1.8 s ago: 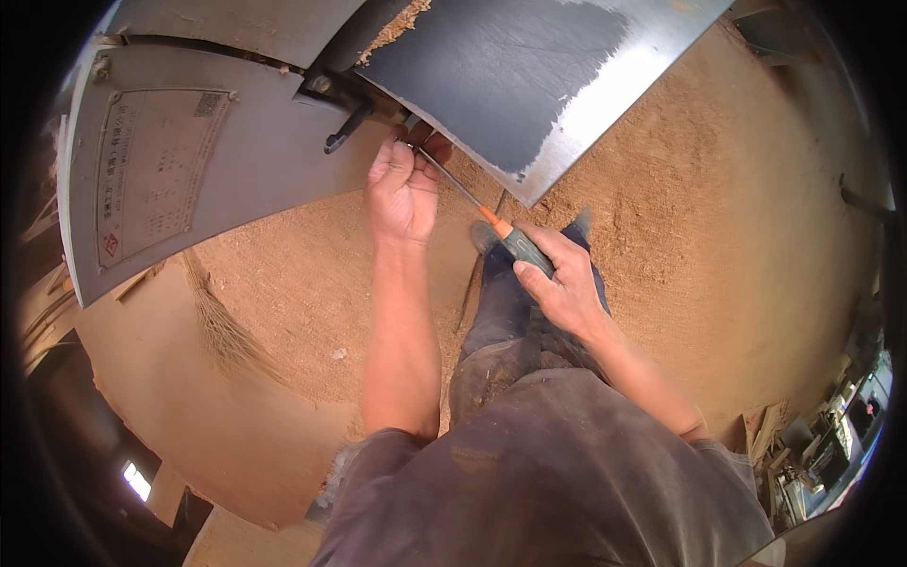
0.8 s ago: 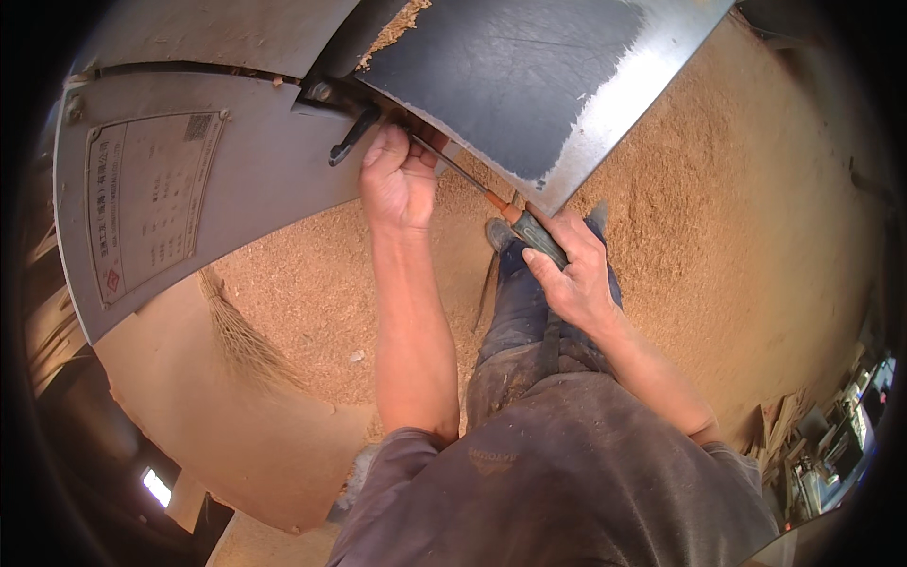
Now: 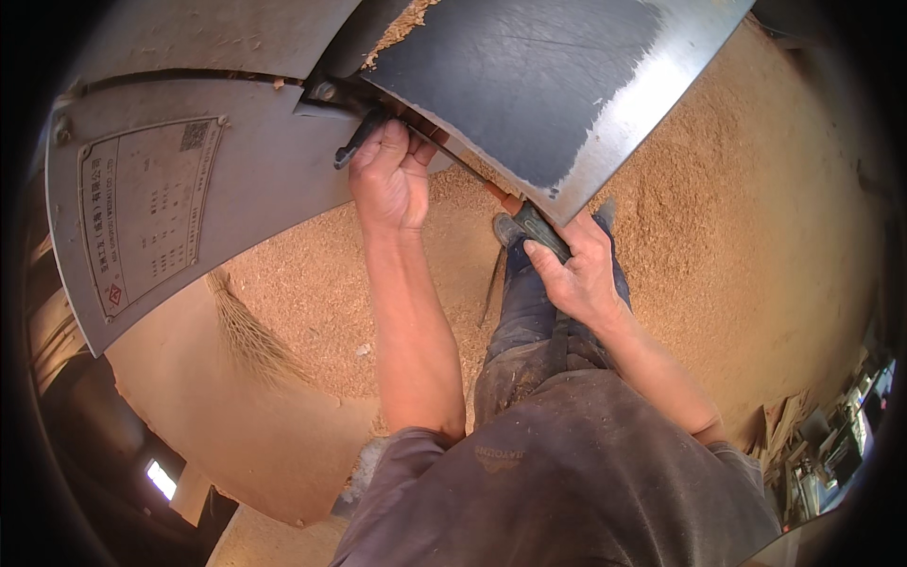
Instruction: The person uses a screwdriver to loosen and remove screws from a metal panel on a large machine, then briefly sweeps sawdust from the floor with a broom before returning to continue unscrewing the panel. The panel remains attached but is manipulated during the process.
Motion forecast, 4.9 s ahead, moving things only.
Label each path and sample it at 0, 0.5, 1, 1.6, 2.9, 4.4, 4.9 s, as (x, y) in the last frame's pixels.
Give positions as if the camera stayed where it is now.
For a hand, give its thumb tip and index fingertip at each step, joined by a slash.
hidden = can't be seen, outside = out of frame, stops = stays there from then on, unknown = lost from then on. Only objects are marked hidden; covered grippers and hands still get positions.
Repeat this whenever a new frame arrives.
green and orange screwdriver: (506, 200) (503, 198) (493, 192) (492, 196) (499, 187) stops
left hand: (393, 119)/(401, 95) (396, 121)/(383, 89) (410, 125)/(430, 110) (399, 123)/(414, 118) (400, 119)/(410, 118) (396, 113)/(408, 108) (407, 121)/(417, 114)
right hand: (538, 244)/(537, 213) (536, 240)/(533, 208) (528, 237)/(525, 204) (525, 237)/(521, 212) (557, 216)/(543, 220) (576, 204)/(535, 223) (564, 215)/(542, 236)

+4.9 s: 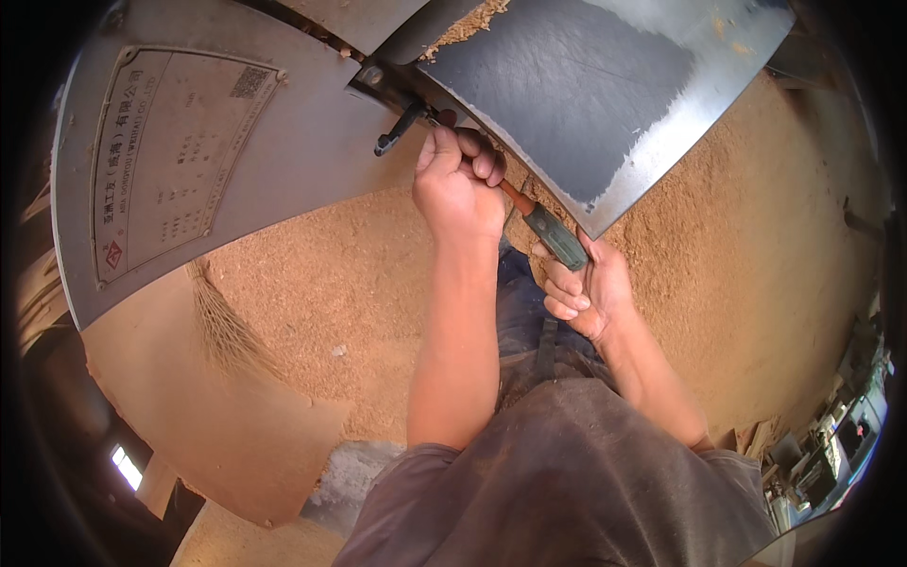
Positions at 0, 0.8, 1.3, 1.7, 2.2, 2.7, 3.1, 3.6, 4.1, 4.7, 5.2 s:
green and orange screwdriver: (519, 201) (518, 203) (521, 198) (523, 200) (525, 200) (510, 183) (510, 190) (515, 187) (513, 190) stops
left hand: (439, 122)/(450, 116) (429, 120)/(445, 120) (433, 118)/(448, 109) (431, 115)/(449, 122) (440, 122)/(448, 142) (479, 158)/(510, 160) (486, 169)/(511, 181) (471, 162)/(509, 167) (487, 165)/(529, 188) (464, 159)/(514, 186) (467, 162)/(513, 172)
right hand: (578, 234)/(557, 253) (574, 237)/(551, 244) (561, 229)/(547, 233) (551, 240)/(558, 212) (541, 248)/(552, 213) (545, 231)/(548, 209) (528, 244)/(534, 210) (551, 238)/(545, 210) (532, 249)/(543, 220) (547, 266)/(555, 238) (549, 273)/(541, 253)

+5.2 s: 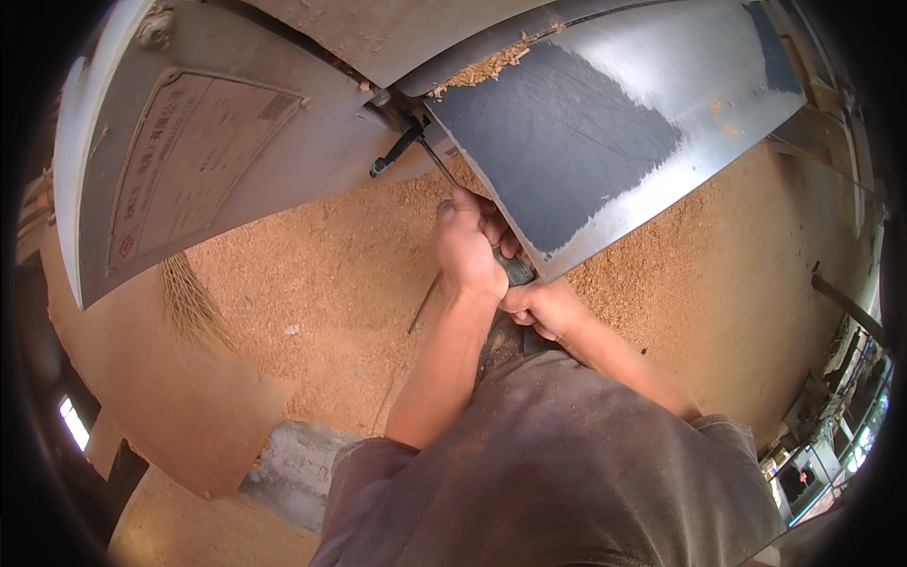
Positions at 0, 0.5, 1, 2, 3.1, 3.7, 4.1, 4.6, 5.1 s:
green and orange screwdriver: (482, 217) (481, 222) (485, 207) (488, 239) (575, 295) (577, 312) (576, 299) (588, 307) (683, 287)
black clamp lever: (395, 150) (395, 150) (395, 150) (395, 150) (395, 149) (395, 145) (397, 155) (397, 148) (353, 137)
left hand: (450, 185)/(489, 201) (456, 178)/(488, 203) (460, 185)/(491, 179) (436, 169)/(443, 174) (405, 139)/(401, 128) (407, 120)/(395, 107) (416, 129)/(413, 127) (415, 133)/(390, 128) (458, 253)/(462, 244)
right hand: (505, 296)/(500, 277) (508, 307)/(504, 294) (513, 252)/(509, 231) (513, 285)/(510, 261) (577, 336)/(579, 331) (572, 345)/(577, 340) (574, 336)/(576, 330) (580, 347)/(582, 338) (660, 318)/(663, 312)

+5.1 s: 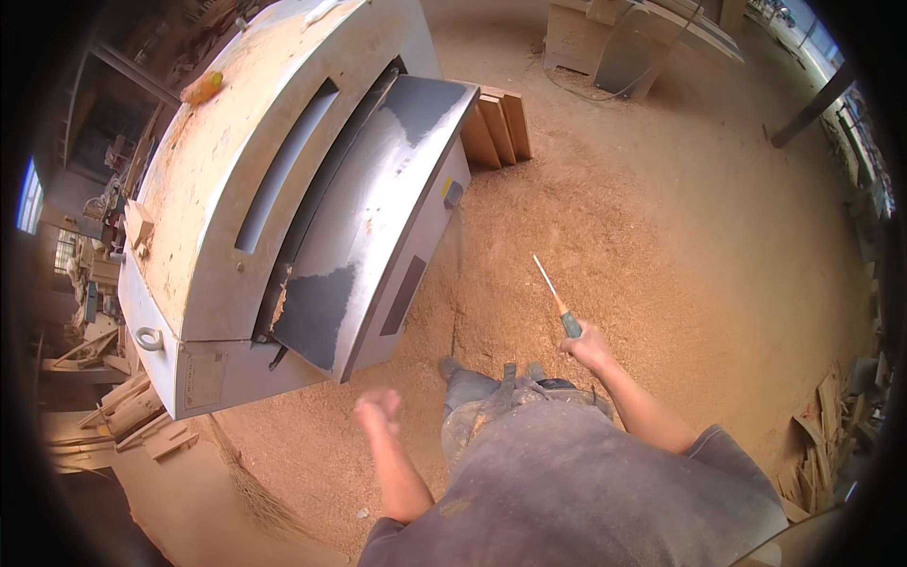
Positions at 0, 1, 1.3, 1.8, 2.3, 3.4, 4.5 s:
green and orange screwdriver: (561, 308) (482, 117) (463, 110) (463, 121) (464, 113) stops
left hand: (369, 395)/(373, 389) (459, 112)/(461, 112) (437, 111)/(442, 106) (436, 119)/(439, 113) (438, 107)/(440, 107) (444, 105)/(455, 102) (448, 111)/(459, 105)
right hand: (557, 347)/(564, 339) (504, 121)/(504, 134) (482, 111)/(489, 122) (482, 122)/(479, 133) (478, 121)/(480, 121) (477, 106)/(473, 114) (493, 107)/(476, 122)

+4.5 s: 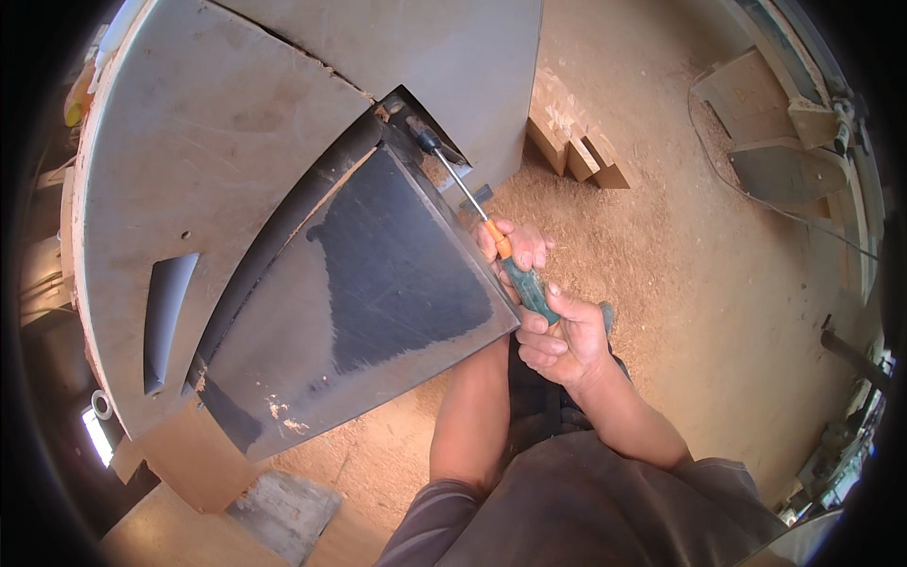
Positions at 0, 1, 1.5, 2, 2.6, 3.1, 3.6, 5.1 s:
left hand: (478, 231)/(505, 229) (478, 224)/(507, 221) (479, 224)/(509, 223) (481, 219)/(510, 219) (475, 217)/(501, 220) (446, 170)/(472, 142) (419, 164)/(446, 132) (414, 151)/(443, 128)
right hand: (553, 284)/(513, 278) (519, 287)/(528, 254) (521, 289)/(523, 267) (534, 289)/(528, 267) (520, 286)/(522, 257) (546, 283)/(501, 272) (553, 286)/(504, 273) (520, 281)/(525, 252)

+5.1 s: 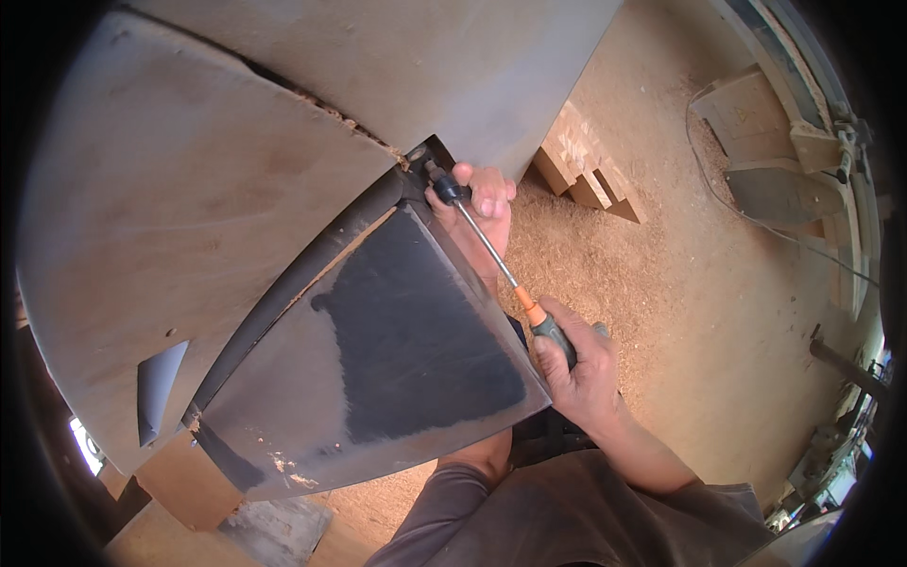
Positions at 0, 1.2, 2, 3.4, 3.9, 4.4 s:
black clamp lever: (455, 190) (443, 194) (443, 194) (479, 176) (443, 186) (439, 194)
left hand: (427, 194)/(463, 170) (492, 265)/(515, 232) (504, 288)/(534, 279) (505, 276)/(531, 268) (501, 274)/(527, 268) (496, 277)/(521, 269)
right hand: (539, 339)/(544, 306) (548, 331)/(543, 310) (536, 351)/(548, 326) (550, 338)/(558, 301) (545, 338)/(552, 295) (552, 352)/(535, 328)

